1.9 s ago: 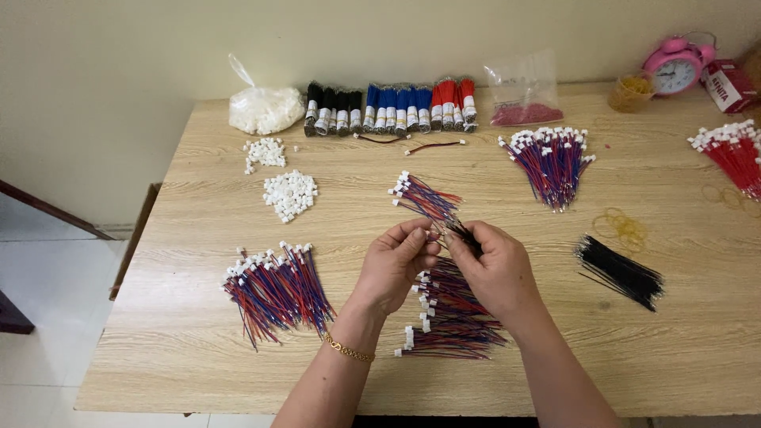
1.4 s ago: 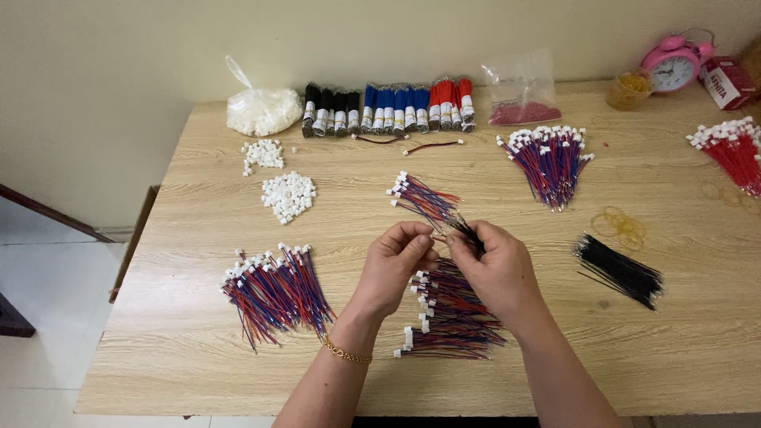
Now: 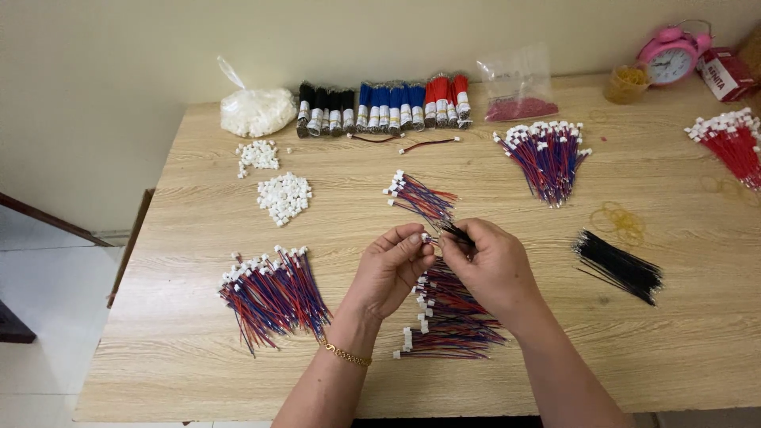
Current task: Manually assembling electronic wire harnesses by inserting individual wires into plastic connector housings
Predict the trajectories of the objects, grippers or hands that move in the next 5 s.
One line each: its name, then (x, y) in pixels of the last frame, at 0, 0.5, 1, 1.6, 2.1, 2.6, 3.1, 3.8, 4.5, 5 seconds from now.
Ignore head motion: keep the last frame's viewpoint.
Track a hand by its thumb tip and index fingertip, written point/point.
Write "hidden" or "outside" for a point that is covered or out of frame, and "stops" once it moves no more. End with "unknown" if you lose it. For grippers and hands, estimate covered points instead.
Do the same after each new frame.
small bunch of black wires: (460, 237) (452, 242) (498, 208) (467, 226) (467, 230) (471, 232) (473, 239) (462, 244) (454, 244) (455, 241)
red-blue wires with white connector: (434, 241) (433, 245) (447, 257) hidden hidden hidden hidden hidden hidden hidden
red-blue wires with white connector: hidden hidden hidden (417, 212) (437, 224) (436, 229) (435, 237) (434, 246) stops
left hand: (416, 239)/(421, 229) (423, 241)/(427, 233) (419, 246)/(423, 236) (398, 211)/(394, 209) (433, 228)/(430, 223) (425, 231)/(422, 227) (419, 228)/(413, 227) (418, 231)/(428, 232) (422, 231)/(430, 232) (433, 237)/(438, 240)
right hand: (443, 239)/(447, 236) (438, 241)/(443, 236) (485, 208)/(475, 216) (455, 226)/(454, 228) (454, 231)/(450, 229) (455, 234)/(455, 235) (450, 240)/(452, 238) (444, 243)/(448, 244) stops

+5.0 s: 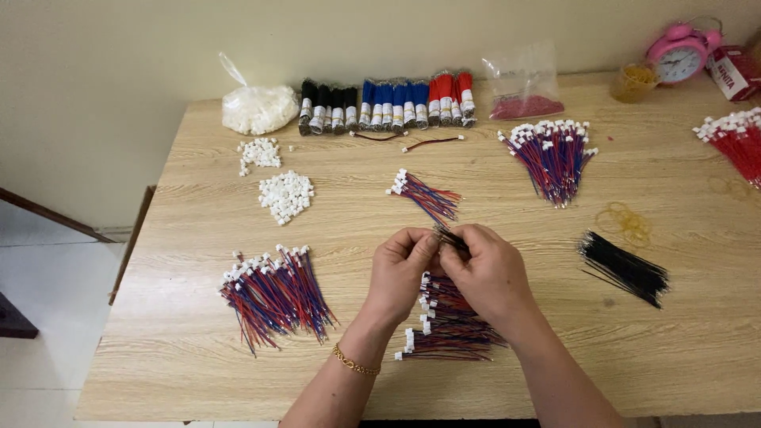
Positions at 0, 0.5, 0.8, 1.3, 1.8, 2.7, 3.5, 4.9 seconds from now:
small bunch of black wires: (455, 241) (493, 205) (479, 207) (475, 210) (462, 234) (471, 244) (460, 243) (456, 242)
red-blue wires with white connector: (438, 246) (456, 234) (455, 227) (447, 239) (429, 208) stops
red-blue wires with white connector: hidden hidden (416, 204) (417, 202) (422, 224) (434, 238) (435, 243) (438, 246)
left hand: (433, 236)/(438, 240) (400, 202)/(396, 194) (396, 195)/(398, 191) (398, 198)/(398, 193) (402, 218)/(404, 211) (415, 236)/(422, 234) (425, 244)/(431, 236) (434, 246)/(436, 239)
right hand: (443, 244)/(448, 239) (484, 208)/(473, 216) (469, 211)/(460, 218) (469, 214)/(463, 225) (452, 233)/(447, 243) (451, 243)/(449, 241) stops

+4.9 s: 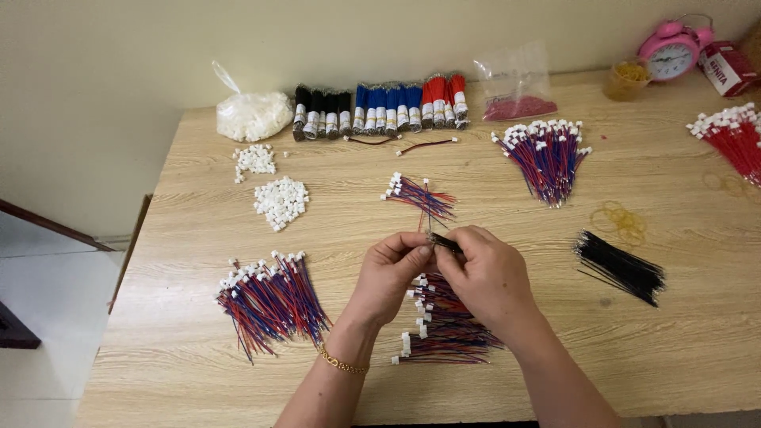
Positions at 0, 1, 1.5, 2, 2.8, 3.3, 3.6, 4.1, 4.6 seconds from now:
small bunch of black wires: (448, 244) (483, 203) (482, 210) (482, 237) (479, 247) (470, 251) (471, 246) stops
red-blue wires with white connector: (424, 207) (439, 222) (446, 229) (450, 245) (445, 255) (442, 253) stops
left hand: (428, 248)/(430, 241) (428, 181)/(421, 182) (431, 184)/(431, 183) (409, 218)/(424, 217) (431, 247)/(439, 236) (434, 247)/(439, 244) (428, 245)/(435, 240) (422, 240)/(431, 233) (424, 238)/(432, 231)
right hand: (439, 246)/(443, 246) (477, 203)/(474, 216) (471, 210)/(464, 216) (466, 237)/(459, 233) (461, 256)/(454, 247) (451, 255)/(446, 252) (450, 253)/(449, 248) (446, 256)/(449, 254) (447, 255)/(451, 257)

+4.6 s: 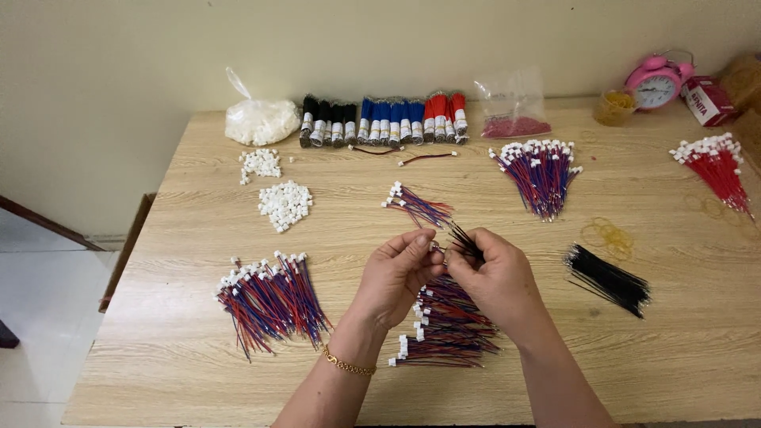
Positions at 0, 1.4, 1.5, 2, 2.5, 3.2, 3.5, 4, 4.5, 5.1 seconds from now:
small bunch of black wires: (468, 245) (479, 216) (471, 217) (463, 225) (465, 244) (458, 246) (459, 246) (455, 244) (493, 212) (467, 223)
red-blue wires with white connector: (411, 215) (420, 227) (419, 229) (422, 202) (444, 238) (434, 246) (436, 246) (439, 254) (450, 252) hidden
left hand: (425, 239)/(433, 234) (409, 203)/(401, 197) (408, 205)/(402, 200) (407, 193)/(407, 186) (437, 239)/(438, 234) (423, 244)/(429, 234) (424, 244)/(432, 235) (431, 251)/(436, 244) (391, 206)/(388, 196) (408, 201)/(402, 193)
right hand: (447, 255)/(451, 257) (475, 219)/(471, 232) (469, 222)/(464, 232) (456, 228)/(453, 232) (450, 245)/(447, 243) (442, 246)/(445, 243) (443, 249)/(449, 245) (445, 247)/(445, 246) (488, 214)/(479, 222) (460, 226)/(456, 234)

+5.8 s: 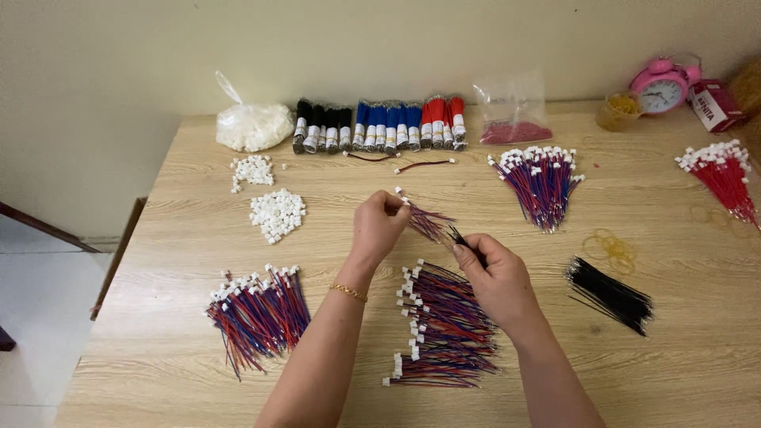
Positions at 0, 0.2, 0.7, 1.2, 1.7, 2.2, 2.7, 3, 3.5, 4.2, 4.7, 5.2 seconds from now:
small bunch of black wires: (465, 246) (464, 250) (456, 265) (452, 262) (464, 259) (460, 266) (457, 265) (453, 268) (502, 225) (471, 226) (473, 240) (472, 268)
red-blue wires with white connector: (426, 224) (428, 241) (438, 267) (436, 261) (440, 258) (437, 263) (435, 266) (435, 267) (447, 267) hidden hidden hidden
red-blue wires with white connector: hidden hidden hidden hidden hidden hidden hidden hidden hidden (423, 217) (435, 224) (444, 262)
left hand: (410, 214)/(405, 208) (409, 228)/(410, 212) (434, 262)/(436, 256) (432, 259)/(432, 255) (431, 254)/(436, 255) (423, 258)/(431, 247) (427, 264)/(430, 253) (429, 265)/(433, 256) (409, 233)/(413, 229) (412, 207)/(411, 201) (419, 216)/(422, 209) (433, 261)/(438, 257)
right hand: (456, 250)/(453, 253) (454, 252)/(449, 252) (445, 266)/(440, 270) (442, 262)/(437, 268) (446, 262)/(445, 262) (446, 269)/(444, 268) (445, 265)/(447, 265) (439, 266)/(439, 267) (490, 229)/(480, 234) (471, 231)/(464, 239) (464, 242)/(462, 242) (452, 269)/(451, 262)

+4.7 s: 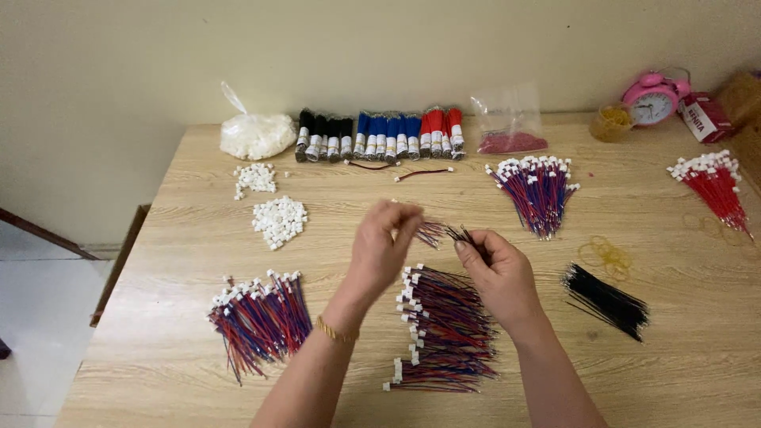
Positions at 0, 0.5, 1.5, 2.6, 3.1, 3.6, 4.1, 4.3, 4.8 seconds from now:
small bunch of black wires: (470, 243) (469, 269) (452, 271) (447, 266) (450, 265) (451, 271) (488, 234) (473, 229) (457, 236)
red-blue wires with white connector: (433, 227) (442, 264) (433, 269) (429, 267) (434, 268) (438, 274) (444, 272) hidden hidden
left hand: (417, 219)/(420, 212) (431, 263)/(436, 259) (422, 264)/(429, 259) (416, 262)/(424, 258) (425, 262)/(431, 258) (434, 268)/(437, 268) (425, 265)/(422, 258) (397, 222)/(400, 215) (397, 210)/(396, 206)
right hand: (461, 244)/(460, 244) (450, 270)/(449, 264) (437, 275)/(441, 278) (436, 272)/(441, 274) (443, 271)/(449, 271) (442, 273)/(448, 275) (479, 232)/(469, 242) (481, 231)/(469, 241) (459, 240)/(456, 242)

